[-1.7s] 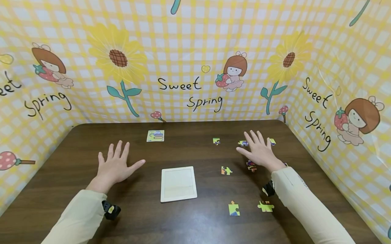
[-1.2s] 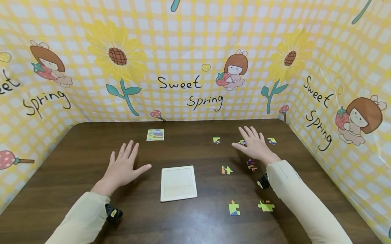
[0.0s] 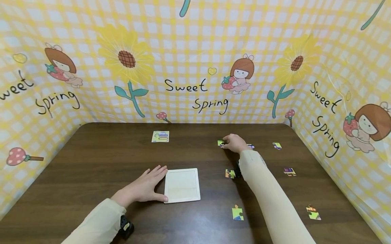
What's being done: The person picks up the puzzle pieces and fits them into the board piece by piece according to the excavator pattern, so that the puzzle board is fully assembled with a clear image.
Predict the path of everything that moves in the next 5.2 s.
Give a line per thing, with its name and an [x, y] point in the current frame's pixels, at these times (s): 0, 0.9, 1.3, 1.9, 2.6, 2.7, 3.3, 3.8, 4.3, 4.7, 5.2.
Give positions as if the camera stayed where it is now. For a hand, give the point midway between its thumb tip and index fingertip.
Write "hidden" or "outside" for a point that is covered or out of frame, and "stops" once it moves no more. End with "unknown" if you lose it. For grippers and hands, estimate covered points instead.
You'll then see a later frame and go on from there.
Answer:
green corner puzzle piece with excavator arm joint: [221, 143] [215, 144] [195, 152] [174, 173] [172, 176] stops
right hand: [216, 143] [210, 143] [192, 151] [173, 171] [170, 175] [170, 176] [173, 168] [209, 145] [238, 142] [242, 146] [243, 148]

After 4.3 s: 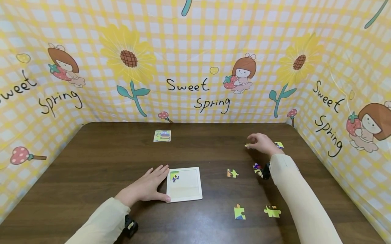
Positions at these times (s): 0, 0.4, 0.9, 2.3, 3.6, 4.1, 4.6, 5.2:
puzzle piece with purple cab windows: [249, 146] [250, 146] [250, 146] [195, 166] [185, 174] stops
right hand: [240, 142] [244, 146] [245, 147] [191, 166] [177, 176] [200, 151] [247, 133] [267, 141]

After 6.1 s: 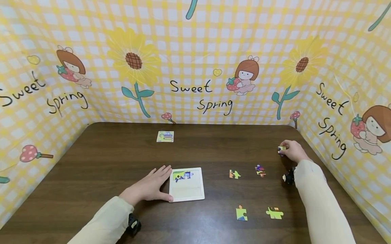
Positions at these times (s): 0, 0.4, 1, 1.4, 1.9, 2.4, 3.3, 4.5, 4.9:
green corner puzzle piece with purple tab: [282, 150] [269, 144] [220, 153] [201, 173] [195, 174] stops
right hand: [272, 148] [260, 141] [215, 151] [195, 168] [190, 171] [187, 174] [188, 174] [230, 175] [230, 175]

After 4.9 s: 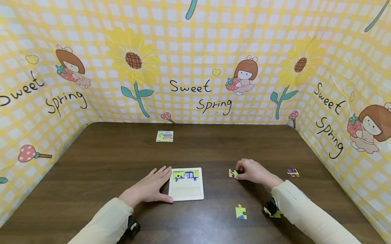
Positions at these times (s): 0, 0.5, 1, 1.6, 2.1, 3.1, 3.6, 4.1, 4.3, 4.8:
green puzzle piece with orange bucket: [233, 174] [229, 172] [208, 173] [179, 184] stops
right hand: [229, 174] [225, 172] [204, 173] [178, 184] [177, 183] [185, 176] [225, 164] [248, 167] [252, 169] [254, 171]

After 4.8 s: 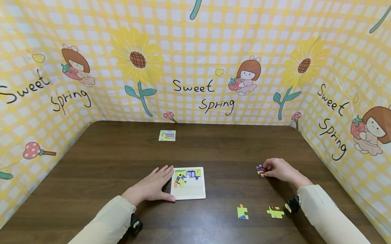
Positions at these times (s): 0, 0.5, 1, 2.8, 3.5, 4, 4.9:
purple, red and orange puzzle piece: [261, 170] [250, 167] [223, 168] [188, 182] stops
right hand: [256, 171] [245, 168] [219, 170] [182, 183] [213, 165] [256, 160] [290, 174]

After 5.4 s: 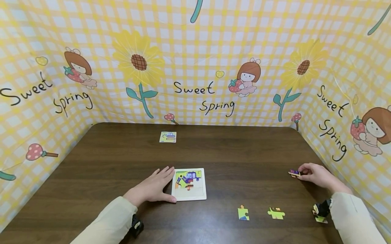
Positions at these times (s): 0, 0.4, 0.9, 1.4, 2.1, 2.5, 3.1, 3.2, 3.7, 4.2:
puzzle piece with purple body and track: [294, 174] [281, 165] [248, 159] [214, 172] [197, 182] stops
right hand: [290, 174] [277, 166] [245, 160] [212, 173] [195, 182] [193, 183] [193, 186] [194, 185] [212, 191] [233, 211]

